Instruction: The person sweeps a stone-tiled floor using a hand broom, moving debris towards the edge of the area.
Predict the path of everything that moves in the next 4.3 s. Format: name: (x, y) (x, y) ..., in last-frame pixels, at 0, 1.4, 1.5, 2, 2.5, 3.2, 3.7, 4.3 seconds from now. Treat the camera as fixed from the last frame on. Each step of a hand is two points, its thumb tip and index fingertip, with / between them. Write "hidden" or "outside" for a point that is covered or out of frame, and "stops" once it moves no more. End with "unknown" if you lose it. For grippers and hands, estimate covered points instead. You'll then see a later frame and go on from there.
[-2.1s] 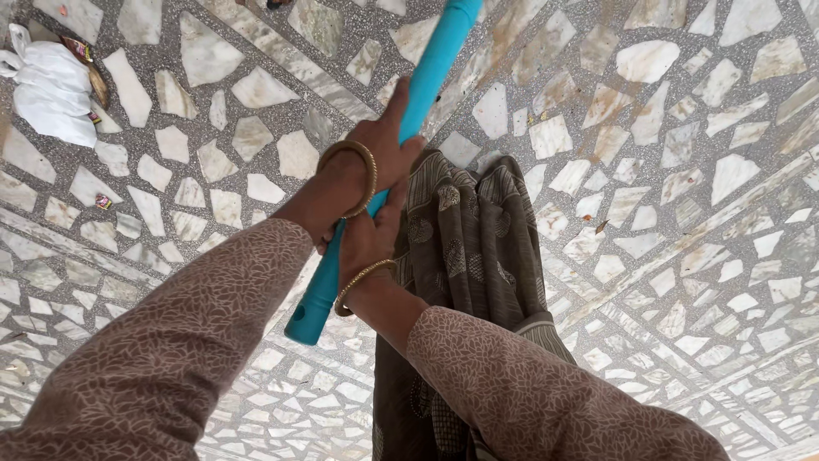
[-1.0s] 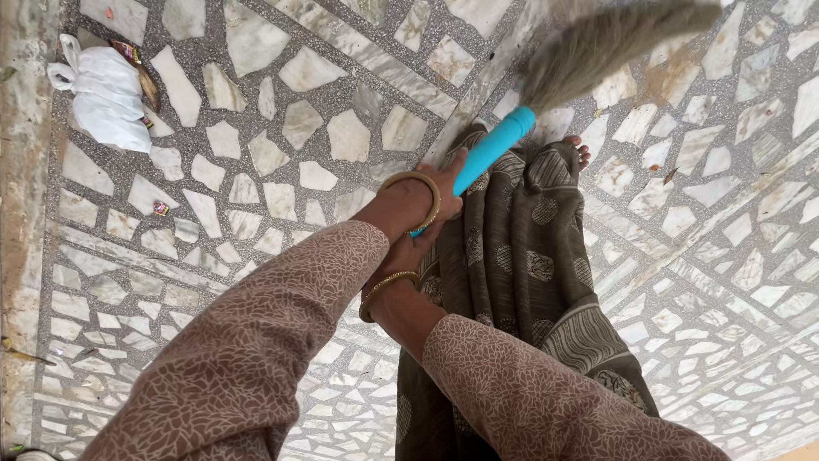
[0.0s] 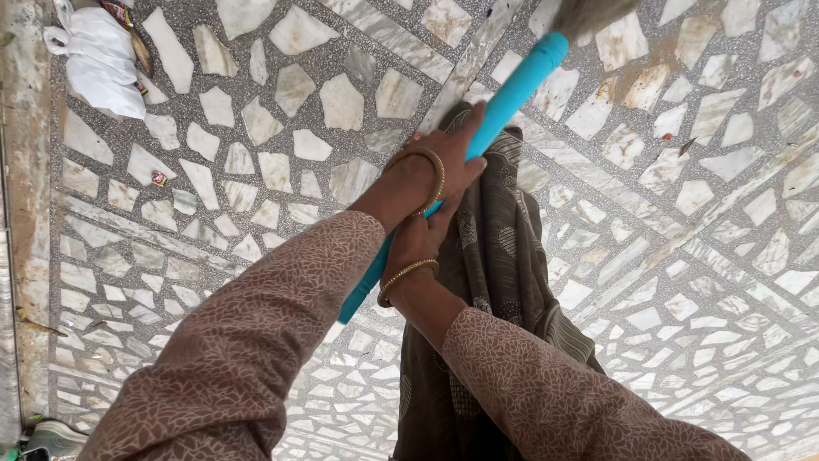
grass broom with turquoise handle: (544, 55) (504, 179) (497, 146) (472, 30) (436, 19) (456, 12) (375, 103) (361, 108)
left hand: (474, 166)/(473, 102) (439, 226)/(460, 177) (434, 212)/(451, 161) (419, 136)/(418, 71) (408, 139)/(393, 84) (454, 133)/(419, 82) (432, 164)/(383, 138) (428, 167)/(383, 146)
right hand: (410, 203)/(455, 180) (364, 220)/(400, 213) (356, 210)/(396, 202) (357, 170)/(397, 144) (350, 184)/(403, 161) (406, 205)/(452, 159) (423, 251)/(442, 190) (424, 248)/(440, 189)

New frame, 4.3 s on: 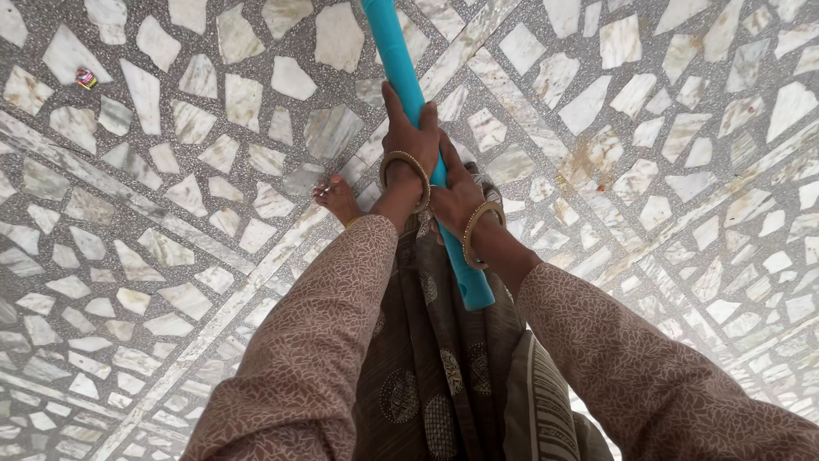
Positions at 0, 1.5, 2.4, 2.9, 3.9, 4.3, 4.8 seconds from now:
grass broom with turquoise handle: (380, 13) outside outside outside outside outside outside
left hand: (437, 107)/(388, 79) (399, 2)/outside outside outside outside outside outside
right hand: (424, 187)/(449, 129) (411, 112)/(412, 23) (368, 28)/outside outside (268, 12)/outside (224, 8)/outside (259, 79)/outside

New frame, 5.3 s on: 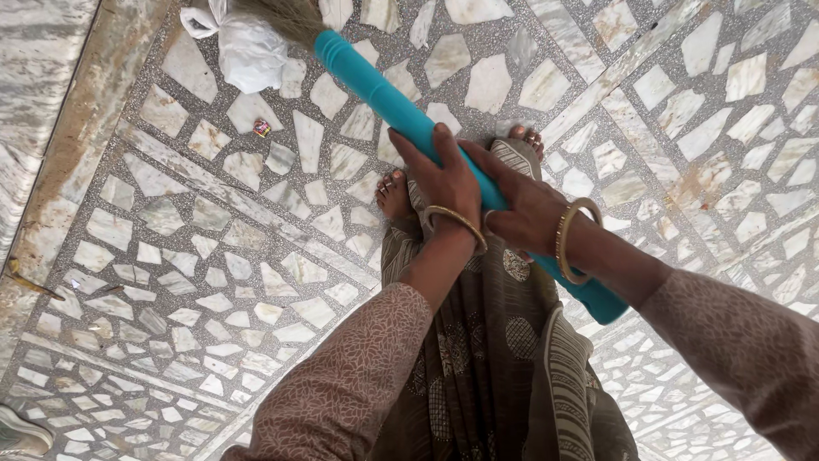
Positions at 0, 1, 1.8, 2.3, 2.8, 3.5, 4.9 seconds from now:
grass broom with turquoise handle: (335, 53) (395, 30) (422, 13) (328, 104) (330, 105) (375, 92) (365, 28)
left hand: (441, 124)/(394, 123) (490, 120)/(438, 116) (502, 89)/(455, 88) (434, 147)/(396, 155) (410, 139)/(381, 150) (448, 117)/(421, 123) (441, 83)/(407, 98)
right hand: (494, 224)/(471, 142) (527, 223)/(510, 134) (548, 191)/(538, 101) (497, 231)/(462, 149) (468, 214)/(445, 141) (516, 184)/(488, 114) (511, 159)/(488, 86)

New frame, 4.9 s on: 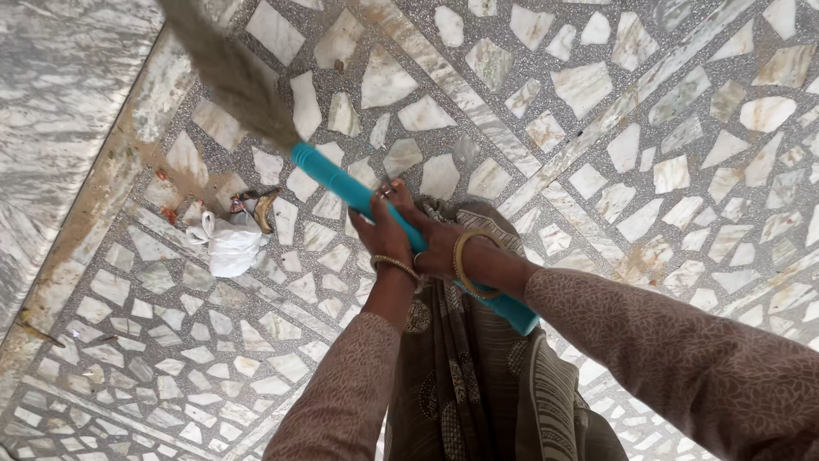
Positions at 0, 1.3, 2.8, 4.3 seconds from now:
grass broom with turquoise handle: (308, 159) (416, 137) (505, 210) (531, 267)
left hand: (376, 194)/(356, 198) (473, 204)/(430, 197) (501, 277)/(479, 238) (555, 332)/(519, 306)
right hand: (419, 267)/(408, 203) (494, 285)/(497, 227) (476, 320)/(468, 301) (541, 393)/(559, 349)

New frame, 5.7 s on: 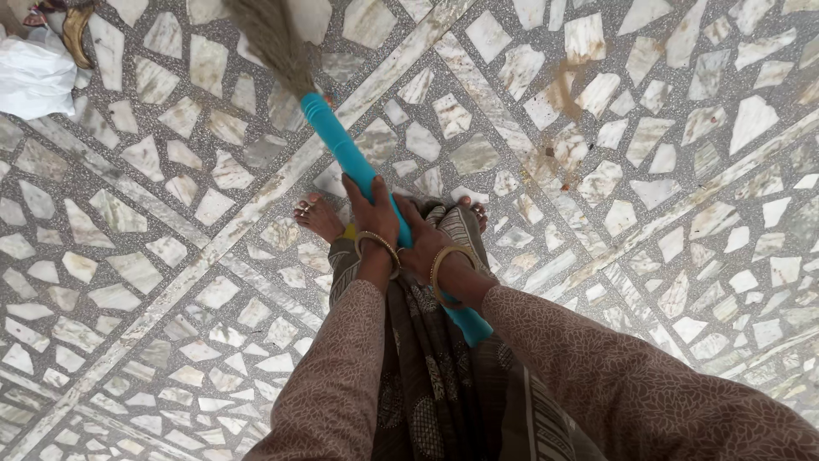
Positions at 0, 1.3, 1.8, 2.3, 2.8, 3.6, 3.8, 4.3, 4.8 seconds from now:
grass broom with turquoise handle: (316, 109) outside (112, 12) (79, 93) outside outside outside outside outside
left hand: (378, 171)/(340, 164) (250, 89)/(224, 80) (223, 118)/(193, 115) (192, 143)/(170, 150) (179, 22)/(154, 18) (129, 27)/(109, 32) (73, 78)/(65, 98) (119, 80)/(106, 75) (45, 158)/(30, 162)
right hand: (393, 248)/(400, 183) (252, 167)/(272, 104) (237, 205)/(242, 135) (206, 214)/(191, 141) (184, 112)/(189, 30) (134, 114)/(155, 41) (88, 149)/(89, 72) (111, 168)/(146, 93) (56, 251)/(65, 173)

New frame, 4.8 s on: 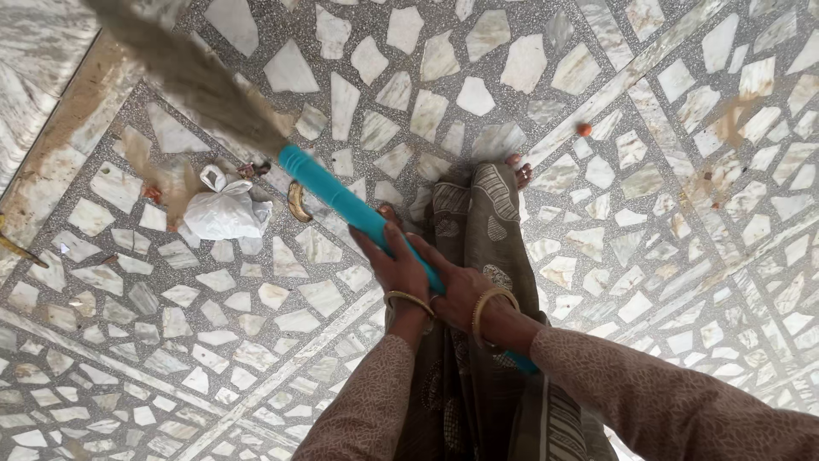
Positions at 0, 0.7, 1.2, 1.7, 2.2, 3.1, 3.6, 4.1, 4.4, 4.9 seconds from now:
grass broom with turquoise handle: (296, 161) (245, 201) (262, 209) (325, 219) (387, 236) (384, 258) (353, 248) (449, 283) (372, 259) (397, 243)
left hand: (389, 222)/(349, 222) (332, 240)/(299, 242) (333, 235)/(307, 240) (387, 265)/(351, 263) (440, 291)/(402, 279) (395, 336)/(368, 307) (369, 324)/(341, 292) (424, 361)/(414, 320) (397, 328)/(370, 302) (439, 304)/(407, 285)
right hand: (421, 303)/(410, 235) (368, 312)/(354, 248) (367, 302)/(354, 241) (410, 337)/(408, 278) (455, 356)/(453, 300) (374, 399)/(397, 353) (343, 377)/(366, 335) (383, 394)/(416, 366) (380, 388)/(403, 343) (441, 370)/(448, 321)

